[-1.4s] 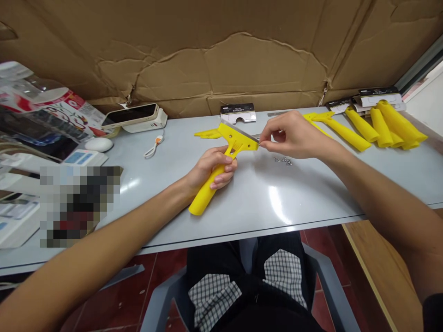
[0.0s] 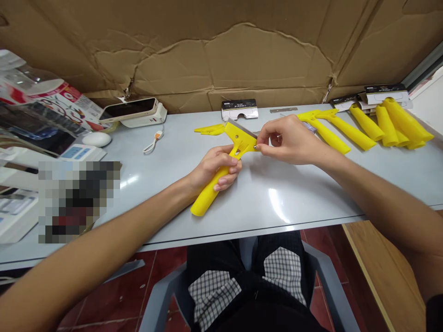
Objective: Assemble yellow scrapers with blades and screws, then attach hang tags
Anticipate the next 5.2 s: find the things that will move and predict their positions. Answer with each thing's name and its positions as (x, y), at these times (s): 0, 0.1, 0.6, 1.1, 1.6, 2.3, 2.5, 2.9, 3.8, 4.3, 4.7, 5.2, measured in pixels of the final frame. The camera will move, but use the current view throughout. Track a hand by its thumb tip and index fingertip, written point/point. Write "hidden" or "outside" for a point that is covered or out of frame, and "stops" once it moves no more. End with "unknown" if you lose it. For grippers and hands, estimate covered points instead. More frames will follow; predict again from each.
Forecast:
yellow scraper with blade: (221, 171) (222, 171) (222, 170) (222, 170) (219, 167) (216, 165) stops
small clear-handled screwdriver: (311, 128) (311, 128) (311, 128) hidden hidden (293, 121) (291, 125) (273, 130) (270, 132) stops
small silver screw: (255, 148) (256, 148) (254, 146) (254, 145) (250, 140) (247, 136) (244, 134) stops
left hand: (242, 163)/(231, 162) (242, 163)/(231, 164) (242, 162)/(231, 164) (241, 162)/(232, 161) (238, 160)/(229, 154) (233, 154)/(222, 150) (231, 151)/(219, 147) (231, 150)/(220, 150) (232, 151)/(221, 148) (233, 151)/(225, 152) stops
right hand: (260, 147)/(258, 150) (259, 147)/(258, 150) (257, 146)/(259, 150) (253, 145)/(262, 145) (257, 126)/(270, 130) (296, 125)/(293, 119) (292, 129)/(290, 126) (273, 135)/(270, 133) (266, 139)/(263, 141) (268, 135)/(264, 138) (265, 134)/(260, 137) (268, 136)/(263, 136)

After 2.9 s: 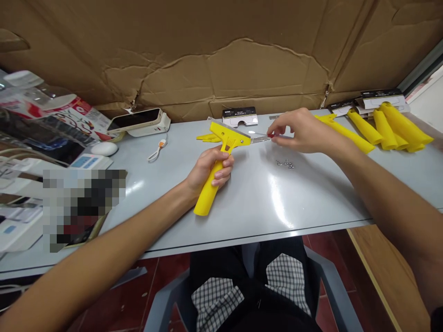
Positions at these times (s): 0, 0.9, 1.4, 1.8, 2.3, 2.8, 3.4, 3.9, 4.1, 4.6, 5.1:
right hand: (272, 141)/(269, 140) (266, 146)/(262, 147) (267, 142)/(263, 145) (264, 141)/(259, 143) (267, 143)/(262, 143) (264, 140)/(257, 137) (264, 140)/(261, 134) (270, 140)/(260, 132) (266, 138)/(262, 136) (261, 136)/(269, 139) (261, 135)/(270, 138)

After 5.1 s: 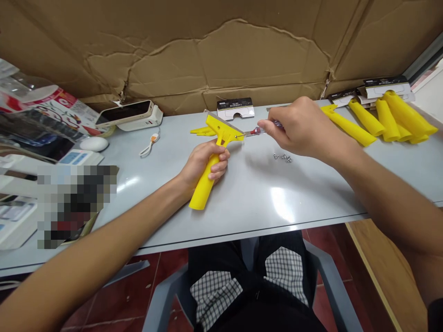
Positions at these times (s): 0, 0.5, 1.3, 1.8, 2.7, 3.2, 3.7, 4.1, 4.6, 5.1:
small clear-handled screwdriver: (259, 130) (258, 126) (259, 129) (259, 126) (258, 126) (259, 127) (259, 129) (259, 130) (266, 134) (286, 118)
left hand: (227, 151)/(218, 148) (226, 149)/(217, 148) (226, 149)/(217, 148) (226, 149)/(217, 149) (227, 149)/(217, 148) (227, 150)/(218, 148) (227, 150)/(217, 146) (227, 151)/(218, 146) (229, 146)/(223, 143) (223, 141)/(220, 144)
right hand: (257, 126)/(266, 130) (262, 127)/(265, 125) (262, 130)/(262, 130) (260, 129)/(263, 126) (262, 129)/(261, 125) (261, 125)/(263, 126) (259, 130)/(264, 131) (261, 135)/(260, 129) (268, 140)/(261, 134) (290, 127)/(285, 124)

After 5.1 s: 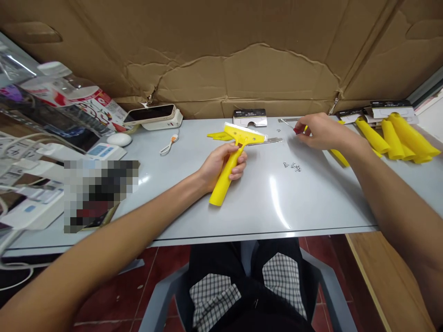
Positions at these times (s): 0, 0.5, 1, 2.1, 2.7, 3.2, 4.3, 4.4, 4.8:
yellow scraper with blade: (231, 163) (230, 165) (231, 164) (232, 166) (240, 168) (233, 171) (234, 185) (235, 189) (236, 191)
small clear-handled screwdriver: (296, 130) (298, 135) (297, 136) (297, 137) (295, 137) (303, 143) stops
small silver nut: hidden hidden hidden hidden hidden hidden hidden (275, 162) (263, 166)
left hand: (240, 147)/(237, 149) (243, 149)/(238, 150) (246, 151)/(238, 150) (247, 152)/(239, 151) (249, 148)/(249, 144) (252, 143)/(244, 152) (253, 167)/(250, 171) (255, 170)/(253, 173) (257, 172)/(253, 177)
right hand: (299, 139)/(295, 135) (302, 140)/(298, 139) (300, 142)/(297, 141) (297, 142)/(296, 140) (293, 133)/(291, 132) (297, 163)/(293, 164) (287, 164)/(288, 164) (279, 166)/(280, 166) (266, 168)/(268, 170)

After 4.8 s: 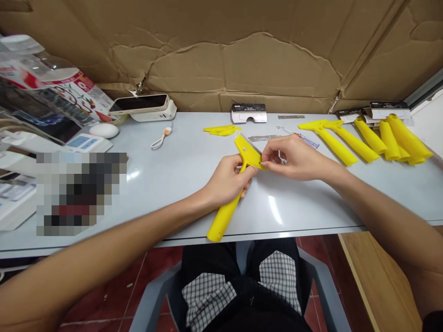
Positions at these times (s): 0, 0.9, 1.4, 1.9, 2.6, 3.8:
yellow scraper with blade: (234, 189) (233, 188) (231, 185) (231, 175) (233, 169) (232, 166)
small silver nut: (262, 163) (261, 162) (259, 161) (256, 177) (251, 200) (271, 141)
left hand: (257, 170)/(252, 175) (256, 170)/(253, 174) (256, 168)/(250, 172) (256, 168)/(244, 133) (243, 161)/(254, 142) (240, 161)/(251, 155)
right hand: (265, 166)/(268, 168) (262, 161)/(267, 163) (257, 165)/(258, 153) (255, 158)/(265, 154) (260, 148)/(263, 147) (266, 146)/(274, 147)

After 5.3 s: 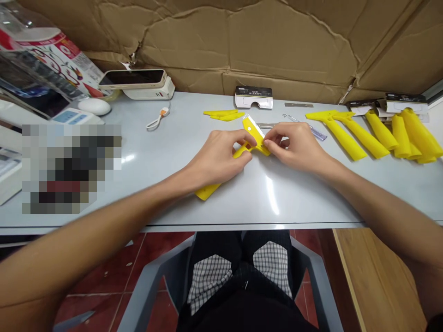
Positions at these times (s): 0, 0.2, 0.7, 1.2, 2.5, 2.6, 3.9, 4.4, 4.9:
yellow scraper with blade: (232, 160) (232, 160) (233, 161) (233, 159) (236, 156) (236, 156) (241, 171) (240, 171) (239, 167)
small silver screw: hidden hidden hidden hidden hidden hidden (268, 141) (268, 142) (261, 131)
left hand: (245, 154)/(257, 148) (245, 155)/(259, 150) (245, 152)/(262, 143) (249, 153)/(264, 148) (256, 138)/(250, 131) (257, 138)/(250, 132) (268, 150)/(258, 146) (269, 151)/(258, 147) (262, 145)/(255, 139)
right hand: (266, 145)/(264, 149) (264, 147)/(265, 149) (268, 138)/(269, 137) (264, 143)/(269, 139) (294, 156)/(290, 161) (292, 156)/(290, 160) (268, 142)/(267, 145) (264, 142)/(272, 140) (301, 129)/(303, 122)

